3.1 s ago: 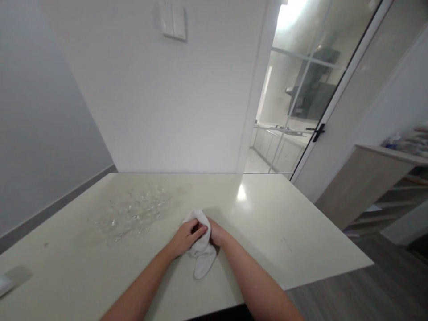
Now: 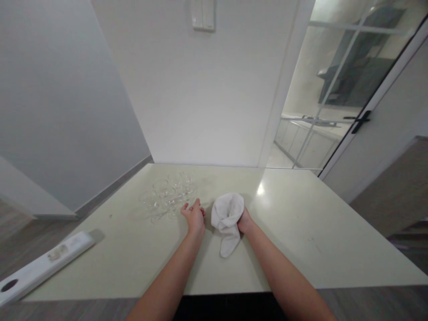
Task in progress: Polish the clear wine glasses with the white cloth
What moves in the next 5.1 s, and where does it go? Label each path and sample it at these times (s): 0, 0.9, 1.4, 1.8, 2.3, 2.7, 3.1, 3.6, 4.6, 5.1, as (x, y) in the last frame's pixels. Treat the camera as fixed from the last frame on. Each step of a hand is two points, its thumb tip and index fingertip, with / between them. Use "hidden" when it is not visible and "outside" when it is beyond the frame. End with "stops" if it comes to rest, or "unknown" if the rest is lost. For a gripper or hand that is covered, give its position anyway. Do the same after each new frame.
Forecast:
white cloth: (227, 220) (231, 211) (231, 218) (232, 219) (233, 220) (227, 215) (228, 222) (231, 224) stops
clear wine glass: (179, 202) (220, 205) (219, 206) (224, 206) (225, 207) (217, 208) (221, 210) (224, 212) stops
left hand: (198, 200)/(188, 203) (213, 202)/(217, 194) (215, 200)/(214, 191) (211, 199)/(212, 207) (218, 205)/(217, 208) unknown
right hand: (233, 201)/(225, 205) (241, 195)/(229, 199) (225, 211)/(227, 202) unknown

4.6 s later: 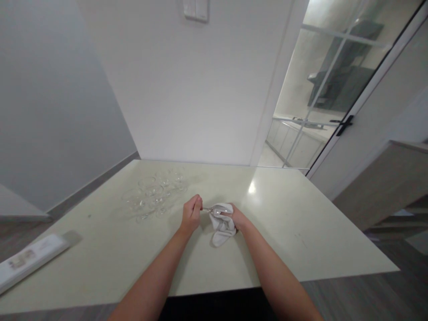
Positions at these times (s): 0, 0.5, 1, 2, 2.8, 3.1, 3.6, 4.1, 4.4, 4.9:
white cloth: (223, 225) (222, 225) (223, 225) (227, 203) (217, 209) (221, 225) (221, 228) (221, 231) (217, 218) (216, 220)
clear wine glass: (217, 210) (216, 210) (217, 209) (219, 201) (211, 201) (212, 206) (213, 203) (214, 205) (204, 198) (210, 201)
left hand: (201, 199)/(201, 210) (200, 196)/(201, 207) (202, 196)/(201, 208) (217, 202)/(216, 206) (214, 202)/(211, 195) (209, 203)/(216, 194) (212, 205)/(215, 193) (210, 203)/(216, 195) (189, 190)/(198, 185) (209, 202)/(206, 184)
right hand: (217, 214)/(218, 210) (216, 213)/(214, 212) (217, 209)/(217, 207) (223, 201)/(222, 197) (211, 216)/(211, 199) (210, 223)/(209, 227) unknown

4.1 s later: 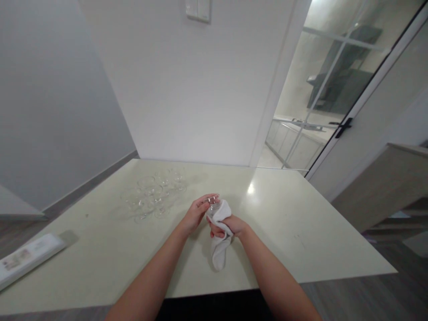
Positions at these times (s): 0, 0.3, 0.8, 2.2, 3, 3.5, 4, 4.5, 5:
white cloth: (221, 232) (217, 219) (216, 221) (217, 223) stops
clear wine glass: (213, 206) (203, 198) (210, 201) (215, 208) (215, 205) (215, 205) (215, 205) (210, 201) (212, 202)
left hand: (210, 204)/(216, 196) (189, 190)/(198, 185) (209, 202)/(206, 184) (221, 215)/(217, 193) (221, 214)/(215, 192) (221, 213)/(216, 192) (221, 213)/(215, 191) (214, 205)/(206, 187) (217, 207)/(209, 188)
right hand: (212, 220)/(211, 225) (220, 201)/(218, 199) stops

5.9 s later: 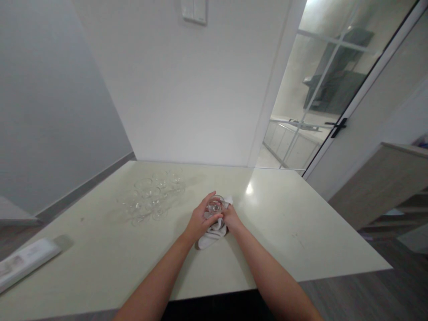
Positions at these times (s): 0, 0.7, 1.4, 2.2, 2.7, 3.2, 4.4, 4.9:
white cloth: (214, 229) (215, 229) (215, 207) (213, 224) (215, 216) (214, 216) (215, 227) (213, 219)
clear wine glass: (214, 209) (218, 188) (256, 188) (255, 193) stops
clear wine glass: (154, 205) (154, 205) (154, 205) (154, 205) (153, 204) (196, 200) (205, 211) (206, 211)
left hand: (221, 214)/(215, 193) (227, 191)/(214, 174) (268, 182)/(258, 174) (167, 205)/(147, 204) (167, 203)/(146, 203) (200, 203)/(192, 192) (194, 201)/(195, 211) (198, 200)/(196, 211)
right hand: (216, 204)/(212, 204) (215, 203)/(212, 204) (209, 206)/(211, 206) (220, 199)/(217, 202) (232, 194)/(214, 199) (232, 193)/(213, 198) (210, 214)/(213, 203) (215, 208)/(216, 202)

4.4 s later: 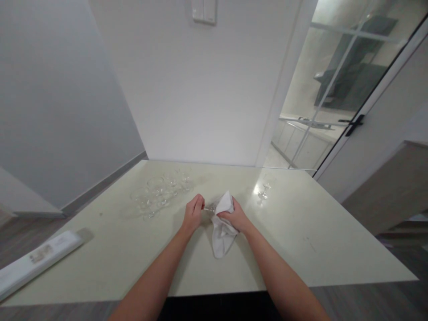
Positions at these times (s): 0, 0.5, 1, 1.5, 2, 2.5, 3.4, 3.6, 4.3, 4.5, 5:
white cloth: (223, 226) (221, 217) (220, 226) (220, 228) (219, 227) (221, 227) (223, 214) (220, 222) (219, 220) (218, 231) (219, 234)
left hand: (203, 199)/(204, 209) (206, 198)/(205, 209) (202, 197)/(203, 208) (202, 199)/(203, 210) (201, 197)/(201, 208) (205, 198)/(204, 208) (214, 203)/(213, 198) (214, 206)/(216, 197) (215, 206)/(215, 195) (213, 206)/(216, 195) (214, 209)/(218, 197)
right hand: (219, 213)/(222, 201) (223, 206)/(224, 201) (221, 212)/(219, 209) (221, 219)/(222, 212) (219, 215)/(219, 217) (220, 212)/(217, 211) (215, 216)/(214, 213) (212, 224)/(210, 219) (211, 221)/(211, 217) (212, 221)/(211, 216) (212, 224)/(211, 220)

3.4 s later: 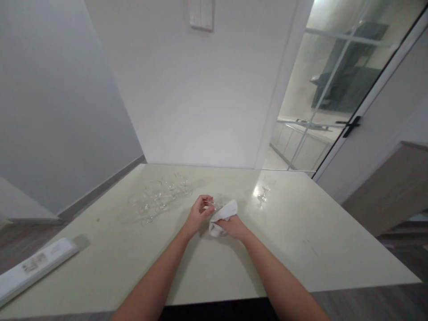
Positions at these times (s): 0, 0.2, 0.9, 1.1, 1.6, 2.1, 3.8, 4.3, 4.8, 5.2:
white cloth: (223, 218) (219, 226) (219, 224) (218, 236) (219, 238) (219, 235) (215, 228) (213, 222) stops
clear wine glass: (215, 207) (214, 210) (212, 206) (214, 208) (214, 210) (215, 209) (216, 183) (269, 201) (266, 202) (266, 201)
left hand: (214, 207)/(212, 202) (213, 210)/(215, 201) (214, 210)/(214, 199) (212, 210)/(215, 199) (213, 213)/(218, 200) (215, 212)/(218, 201) (228, 188)/(214, 174) (280, 207)/(268, 195) (279, 229)/(270, 217) (279, 228)/(269, 214)
right hand: (214, 220)/(213, 217) (211, 229)/(210, 223) (210, 226)/(210, 221) (211, 225)/(210, 220) (212, 229)/(210, 224) (211, 227)/(210, 222) (218, 206)/(214, 208) (214, 209)/(214, 211) unknown

